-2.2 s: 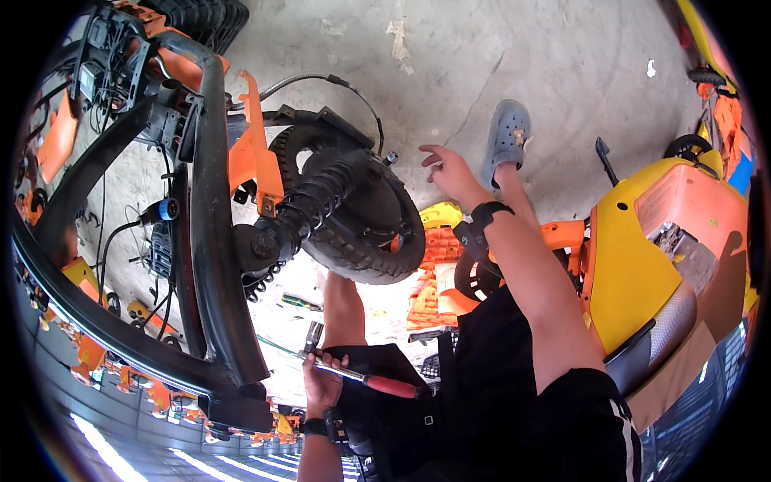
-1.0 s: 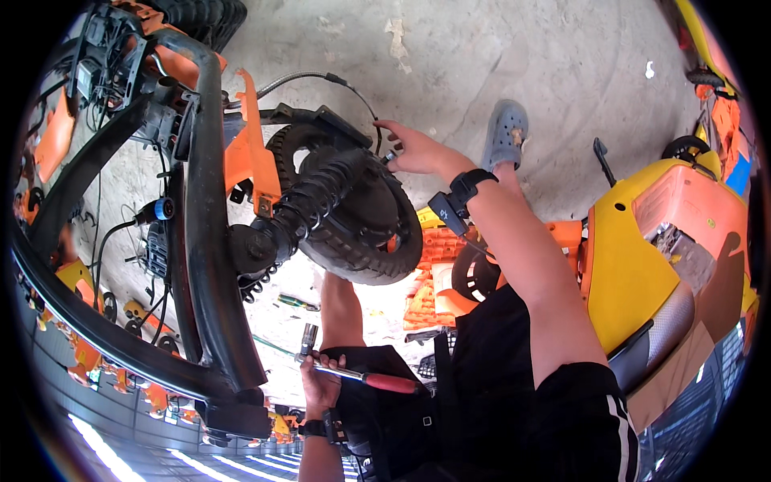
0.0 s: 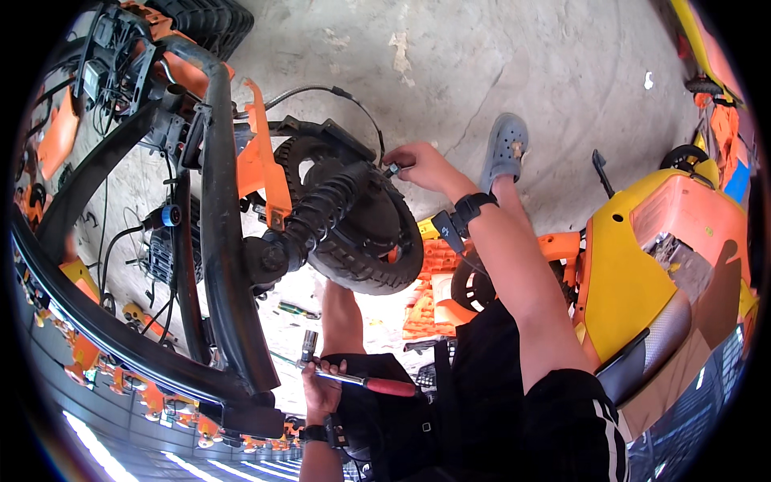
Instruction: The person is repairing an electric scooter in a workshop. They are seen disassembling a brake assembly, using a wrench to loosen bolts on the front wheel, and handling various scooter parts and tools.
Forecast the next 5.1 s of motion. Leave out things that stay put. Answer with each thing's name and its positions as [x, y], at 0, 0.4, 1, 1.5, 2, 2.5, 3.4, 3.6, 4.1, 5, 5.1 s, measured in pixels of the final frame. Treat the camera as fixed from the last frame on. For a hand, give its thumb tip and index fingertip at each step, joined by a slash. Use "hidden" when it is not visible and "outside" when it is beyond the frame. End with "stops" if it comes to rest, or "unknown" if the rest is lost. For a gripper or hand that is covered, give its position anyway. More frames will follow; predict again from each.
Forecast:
red-handled ratchet wrench: [359, 381] [359, 381] [359, 380] [359, 380] [359, 380] [361, 379] [361, 380] [361, 379] [354, 370] [232, 350] [220, 358]
steel shock absorber bolt: [392, 170] [387, 170] [388, 168] [390, 168] [391, 167] [388, 171] [390, 169] [394, 168] [498, 174] hidden hidden
left hand: [310, 363]/[316, 362] [310, 363]/[316, 362] [310, 364]/[316, 363] [312, 364]/[318, 362] [313, 364]/[318, 362] [313, 364]/[317, 362] [314, 364]/[318, 363] [314, 364]/[318, 362] [305, 358]/[310, 359] [187, 344]/[200, 344] [178, 350]/[190, 350]
right hand: [391, 167]/[388, 162] [385, 164]/[388, 165] [390, 167]/[388, 162] [396, 172]/[387, 166] [391, 168]/[380, 155] [391, 163]/[390, 164] [396, 173]/[388, 163] [400, 173]/[393, 162] [501, 157]/[491, 164] [558, 378]/[547, 391] [548, 383]/[537, 389]

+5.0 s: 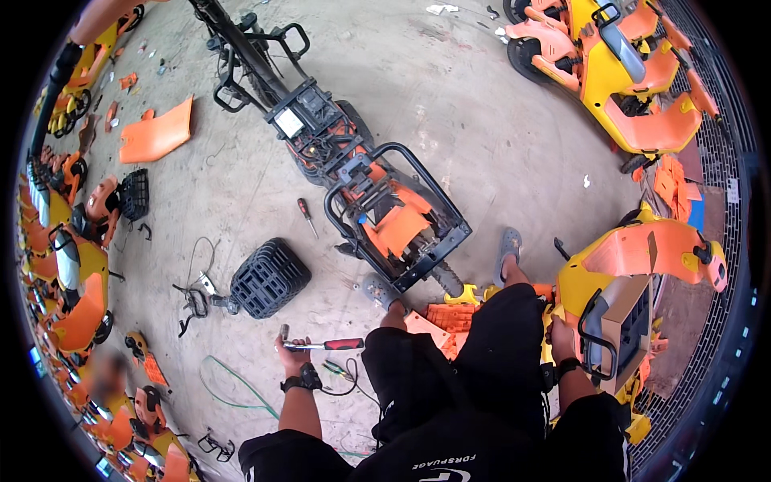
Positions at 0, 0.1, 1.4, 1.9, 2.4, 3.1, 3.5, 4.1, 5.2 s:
red-handled ratchet wrench: [322, 346] [298, 359] [359, 447] [328, 426] [301, 407] [273, 372] [246, 334] [253, 303] hidden
left hand: [278, 335]/[290, 338] [257, 343]/[267, 348] [364, 447]/[354, 438] [353, 430]/[341, 424] [307, 413]/[299, 400] [265, 380]/[266, 366] [256, 349]/[249, 326] [257, 314]/[251, 293] [275, 230]/[281, 226]
right hand: [552, 312]/[550, 322] [542, 286]/[539, 296] [433, 244]/[441, 258] [442, 221]/[435, 224] [459, 279]/[452, 277] [482, 334]/[477, 330] [468, 318]/[461, 316] [445, 326]/[440, 341] [325, 350]/[323, 354]

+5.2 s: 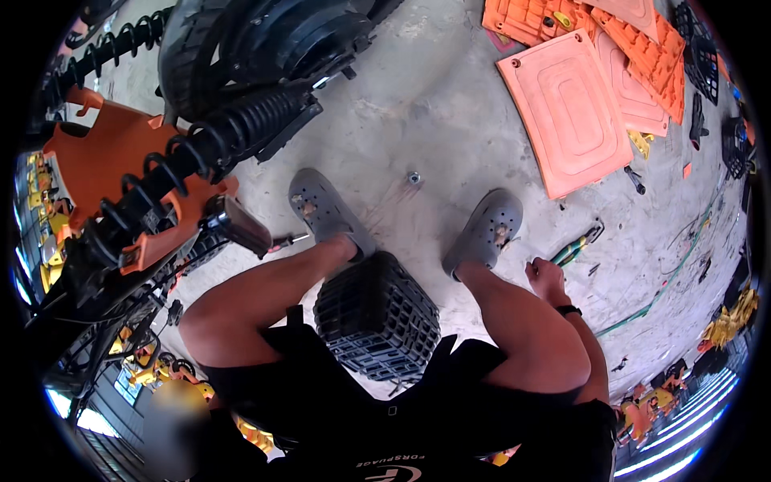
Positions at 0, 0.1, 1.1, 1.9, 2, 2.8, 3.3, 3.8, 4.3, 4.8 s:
red-handled ratchet wrench: hidden hidden hidden [484, 245] [484, 244] [192, 436] [515, 398] hidden hidden hidden
left hand: [307, 298]/[305, 286] [328, 258]/[327, 247] [311, 205]/[313, 186] [278, 280]/[269, 262] [279, 282]/[270, 265] [174, 444]/[146, 414] [159, 453]/[133, 449] [51, 342]/[64, 302] [53, 343]/[61, 312] [53, 336]/[63, 312]
right hand: [530, 265]/[536, 272] [521, 262]/[526, 261] [490, 297]/[489, 291] [486, 257]/[488, 251] [485, 260]/[486, 254] [296, 458]/[274, 457] [487, 407]/[506, 395] [508, 292]/[509, 286] [519, 266]/[518, 256] [518, 259]/[517, 248]

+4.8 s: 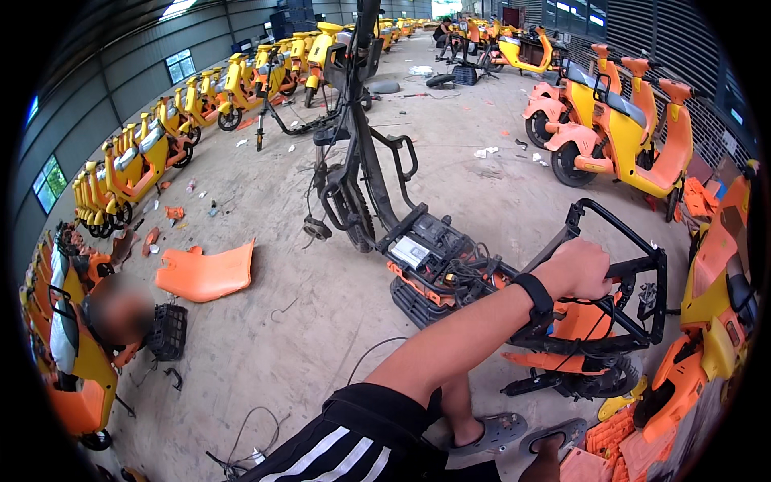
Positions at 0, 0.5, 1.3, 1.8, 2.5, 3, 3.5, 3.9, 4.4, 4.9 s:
left hand: [605, 282]/[587, 278] [607, 289]/[598, 282] [596, 272]/[580, 266] [593, 273]/[582, 268] [600, 275]/[577, 274] [598, 270]/[573, 266] [604, 275]/[581, 271] [594, 274]/[595, 268] [473, 365]/[476, 377] [540, 311]/[543, 307]

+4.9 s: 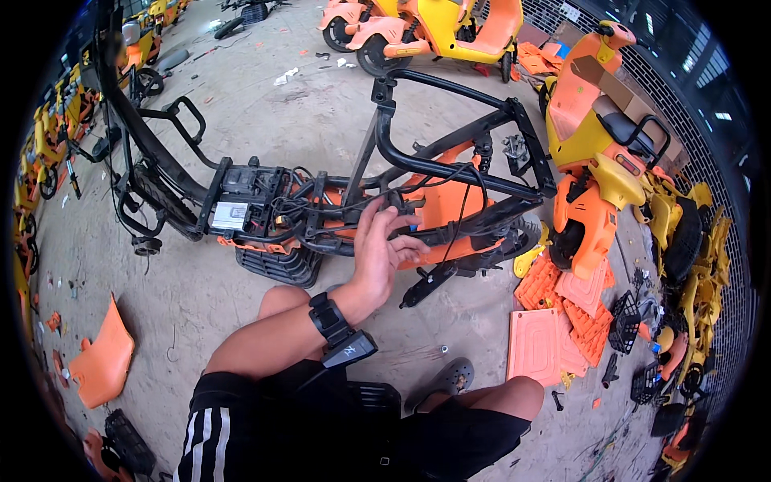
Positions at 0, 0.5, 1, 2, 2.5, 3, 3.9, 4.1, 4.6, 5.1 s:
black plastic module with cable: [428, 284] [428, 284] [424, 302] [416, 340] [419, 331] [401, 314] [403, 227] [410, 248] [405, 217] [392, 199]
left hand: [388, 214]/[391, 207] [450, 222]/[447, 205] [457, 207]/[461, 200] [384, 204]/[377, 191] [375, 197]/[374, 192] [373, 190]/[374, 178] [383, 117]/[390, 129] [346, 129]/[355, 148] [340, 189]/[349, 202] [363, 323]/[368, 318]
right hand: [440, 442]/[433, 445] [581, 419]/[579, 414] [464, 308]/[459, 296] [463, 310]/[454, 298] [475, 293]/[463, 279] [451, 266]/[437, 255] [425, 258]/[430, 236] [425, 260]/[440, 236] [421, 240]/[439, 223] [419, 228]/[450, 205]

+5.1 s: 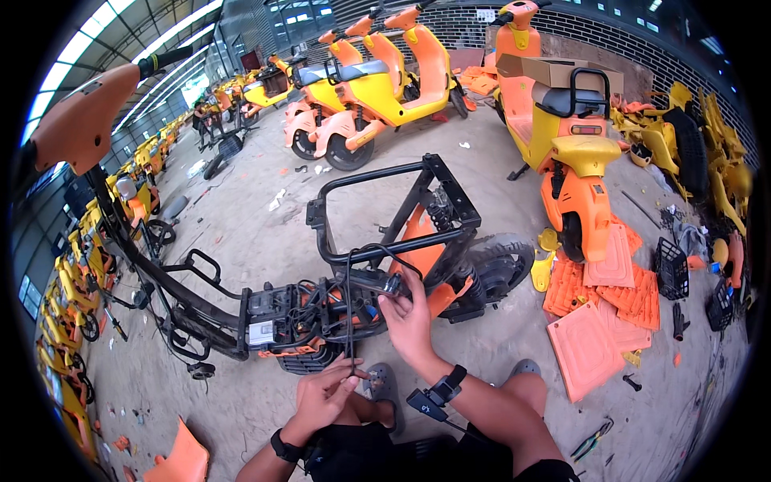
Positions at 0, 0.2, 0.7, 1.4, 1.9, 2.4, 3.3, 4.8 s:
black plastic module with cable: [372, 281] [368, 258] [360, 251] [362, 241] [300, 287] [422, 403] [396, 440] [336, 347]
left hand: [362, 381]/[369, 378] [385, 392]/[391, 388] [335, 313]/[341, 306] [335, 226]/[361, 209] [311, 318]/[275, 287] [425, 430]/[412, 403] [383, 466]/[401, 431] [351, 348]/[347, 353]
right hand: [386, 297]/[408, 269] [379, 304]/[392, 282] [369, 321]/[358, 311] [364, 329]/[358, 316] [397, 337]/[386, 312] [437, 383]/[432, 364] [384, 317]/[378, 308] [416, 399]/[417, 408]

